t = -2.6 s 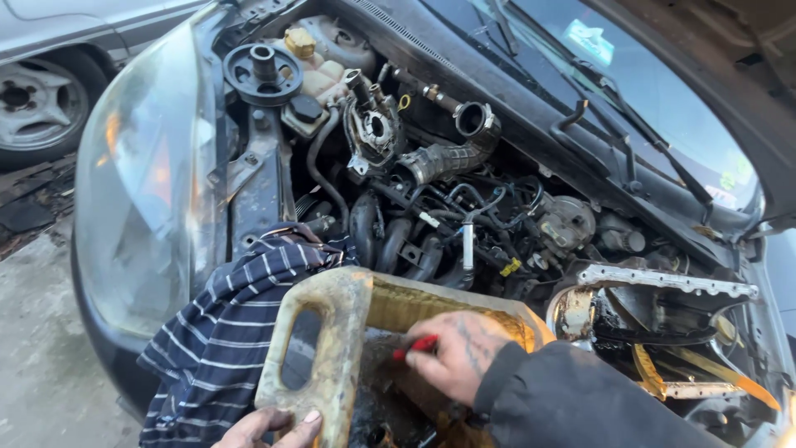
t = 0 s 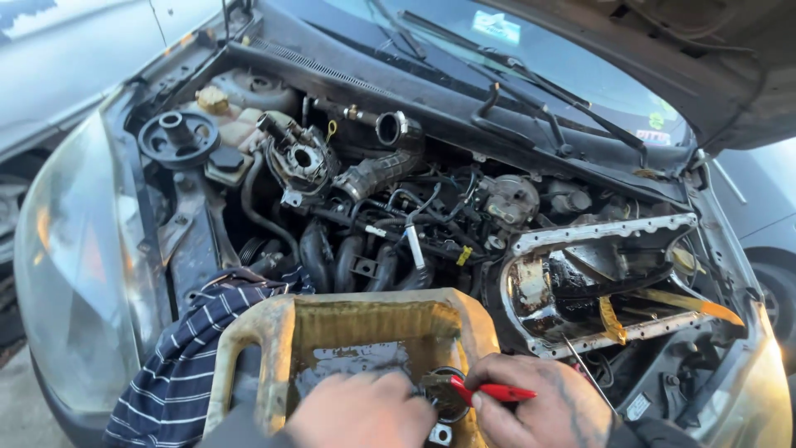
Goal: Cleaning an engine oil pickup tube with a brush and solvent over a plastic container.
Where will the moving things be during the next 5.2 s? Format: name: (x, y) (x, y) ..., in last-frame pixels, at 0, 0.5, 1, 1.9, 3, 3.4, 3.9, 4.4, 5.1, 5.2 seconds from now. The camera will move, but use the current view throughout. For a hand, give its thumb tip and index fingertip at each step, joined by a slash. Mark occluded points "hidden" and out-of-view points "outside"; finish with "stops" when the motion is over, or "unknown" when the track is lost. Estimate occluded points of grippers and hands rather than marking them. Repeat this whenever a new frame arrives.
red-handled paintbrush: (473, 389) (481, 379) (478, 375) (446, 397) (473, 364) (509, 319) (380, 396) (430, 374) (392, 371) (396, 396)
black metal oil pickup tube: (438, 401) hidden hidden (383, 368) (370, 364) (371, 375) (338, 375) (329, 372) stops
right hand: (479, 406)/(472, 389) (482, 390)/(478, 369) (481, 389)/(475, 366) (455, 415)/(447, 392) (466, 388)/(463, 374) (499, 321)/(496, 313) (397, 414)/(395, 394) (416, 398)/(418, 382) (409, 374)/(410, 353) (404, 396)/(408, 377)

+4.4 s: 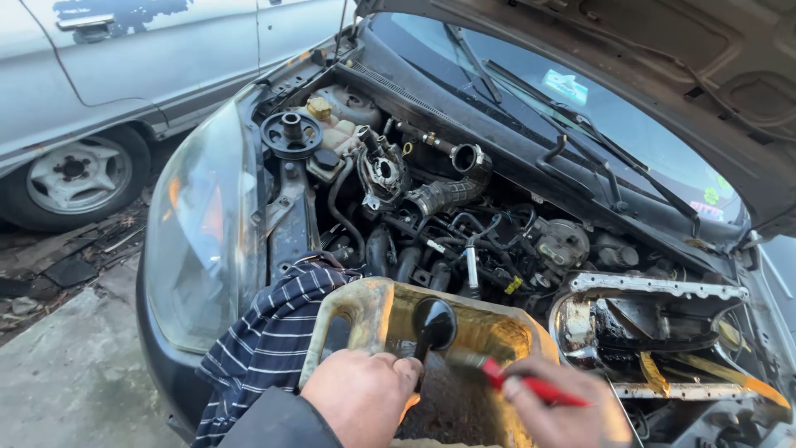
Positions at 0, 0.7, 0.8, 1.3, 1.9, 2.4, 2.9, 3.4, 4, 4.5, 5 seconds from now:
red-handled paintbrush: (507, 377) (470, 368) (468, 392) (530, 358) (518, 352) (444, 396) (477, 391) (521, 411) (497, 430) (542, 391) (499, 354)
black metal oil pickup tube: (422, 355) (419, 352) (421, 355) (424, 350) (419, 352) (419, 353) (423, 368) (442, 361) (450, 320) (448, 322) (470, 355)
left hand: (405, 395)/(403, 375) (402, 399)/(405, 383) (402, 397)/(403, 384) (406, 402)/(409, 382) (399, 403)/(405, 384) (399, 403)/(405, 387) (397, 411)/(405, 390) (407, 404)/(414, 370) (411, 400)/(413, 364) (400, 388)/(393, 357) (396, 383)/(397, 354)
right hand: (494, 395)/(493, 382) (489, 373)/(487, 357) (478, 393)/(479, 379) (522, 374)/(519, 372) (509, 380)/(499, 370) (453, 398)/(456, 383) (488, 385)/(484, 369) (522, 423)/(516, 416) (515, 437)/(507, 427) (537, 417)/(530, 406) (514, 351)/(494, 329)

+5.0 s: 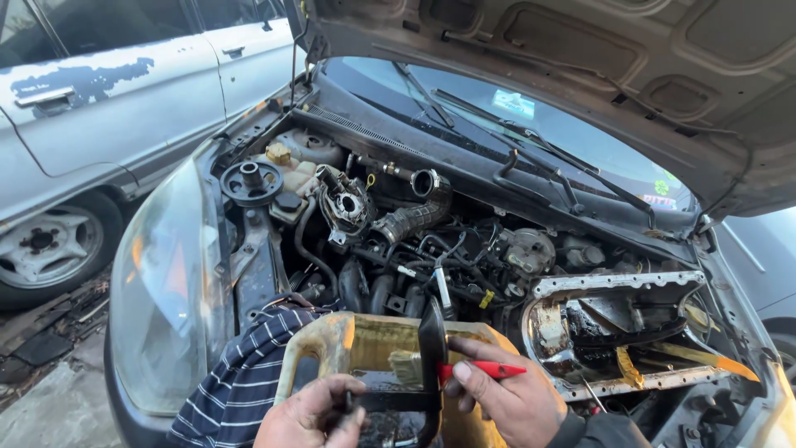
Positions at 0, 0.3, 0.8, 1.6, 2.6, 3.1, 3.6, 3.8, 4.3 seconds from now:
red-handled paintbrush: (451, 371) (454, 383) (416, 423) (502, 404) (490, 413) (416, 424) (496, 398) (505, 379) (511, 389)
black metal oil pickup tube: (430, 376) (409, 392) (394, 400) (393, 407) stops
left hand: (360, 415)/(359, 386) (330, 372)/(336, 361) (328, 357)/(339, 349) (340, 357)/(350, 351) (336, 352)/(347, 345) (329, 350)/(338, 345) (333, 352)/(346, 343) stops
right hand: (462, 367)/(447, 347) (463, 388)/(451, 368) (437, 442)/(431, 424) (524, 412)/(513, 399) (503, 415)/(494, 398) (426, 431)/(428, 414) (517, 409)/(505, 389) (523, 401)/(511, 382) (515, 403)/(503, 391)

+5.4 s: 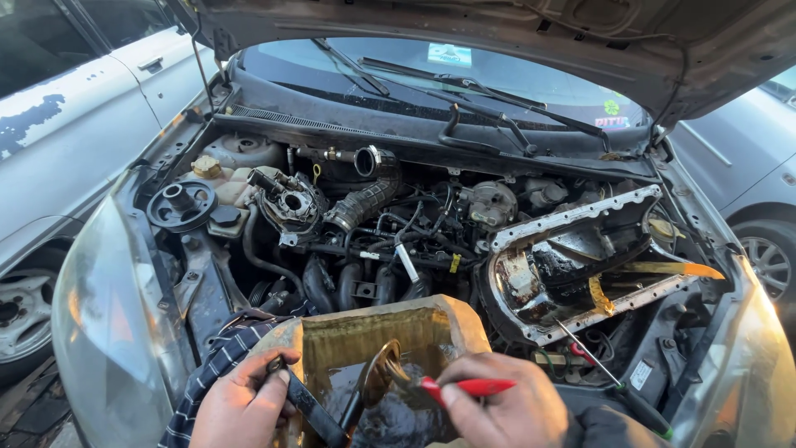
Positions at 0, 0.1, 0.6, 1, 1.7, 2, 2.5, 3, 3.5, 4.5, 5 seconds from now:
red-handled paintbrush: (442, 389) (463, 374) (449, 384) (386, 395) (456, 354) (443, 360) (431, 367) (429, 370) (409, 394) (437, 350) (443, 339)
black metal oil pickup tube: (353, 406) (351, 406) (346, 406) (339, 397) (348, 396) (351, 400) stops
left hand: (285, 370)/(296, 361) (284, 370)/(296, 359) (281, 366)/(292, 358) (273, 367)/(280, 357) (279, 365)/(292, 350) (285, 366)/(296, 351) (288, 367)/(299, 352) (288, 371)/(299, 356) stops
right hand: (455, 395)/(446, 382) (465, 387)/(456, 377) (460, 385)/(451, 374) (394, 412)/(399, 402) (460, 364)/(455, 354) (448, 372)/(443, 361) (444, 377)/(437, 365) (443, 381)/(435, 363) (414, 403)/(416, 385) (442, 363)/(437, 350) (450, 339)/(437, 334)

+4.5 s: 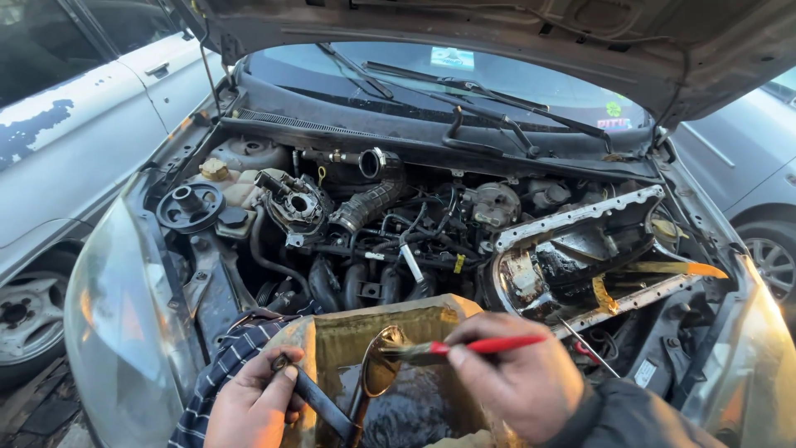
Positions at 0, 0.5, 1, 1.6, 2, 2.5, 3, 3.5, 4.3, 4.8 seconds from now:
red-handled paintbrush: (449, 348) (454, 338) (454, 341) (476, 355) (468, 369) (454, 369) (450, 372) (463, 381) (531, 380) (517, 389)
black metal oil pickup tube: (359, 402) (360, 406) (361, 411) (362, 412) (363, 414) (361, 414) (362, 415) (366, 417) (390, 426) (387, 428)
left hand: (291, 368)/(302, 357) (293, 370)/(306, 358) (297, 373)/(310, 361) (294, 374)/(308, 362) (295, 376)/(308, 361) (295, 376)/(309, 360) (297, 375)/(310, 360) (300, 376)/(313, 362) (350, 422)/(360, 397) (360, 430)/(370, 404)
right hand: (454, 361)/(448, 349) (461, 338)/(447, 333) (461, 346)/(446, 338) (473, 365)/(465, 355) (462, 383)/(456, 367) (453, 384)/(448, 367) (457, 380)/(451, 365) (461, 389)/(456, 377) (523, 392)/(517, 380) (509, 389)/(505, 381)

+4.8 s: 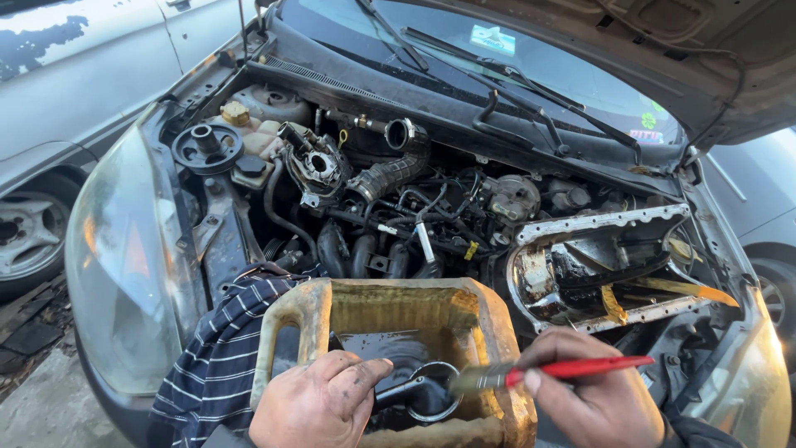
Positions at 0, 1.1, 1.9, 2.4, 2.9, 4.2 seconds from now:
red-handled paintbrush: (532, 373) (491, 341) (477, 326) (464, 328) (446, 363) (471, 349)
black metal oil pickup tube: (398, 393) (375, 380) (359, 371) stops
left hand: (370, 392)/(385, 368) (314, 348)/(321, 334) (287, 334)/(293, 323) (300, 336)/(305, 325) stops
right hand: (526, 372)/(520, 365) (494, 344)/(489, 334) (463, 349)/(450, 337) (466, 342)/(450, 327) (453, 377)/(438, 351) (471, 357)/(465, 340)

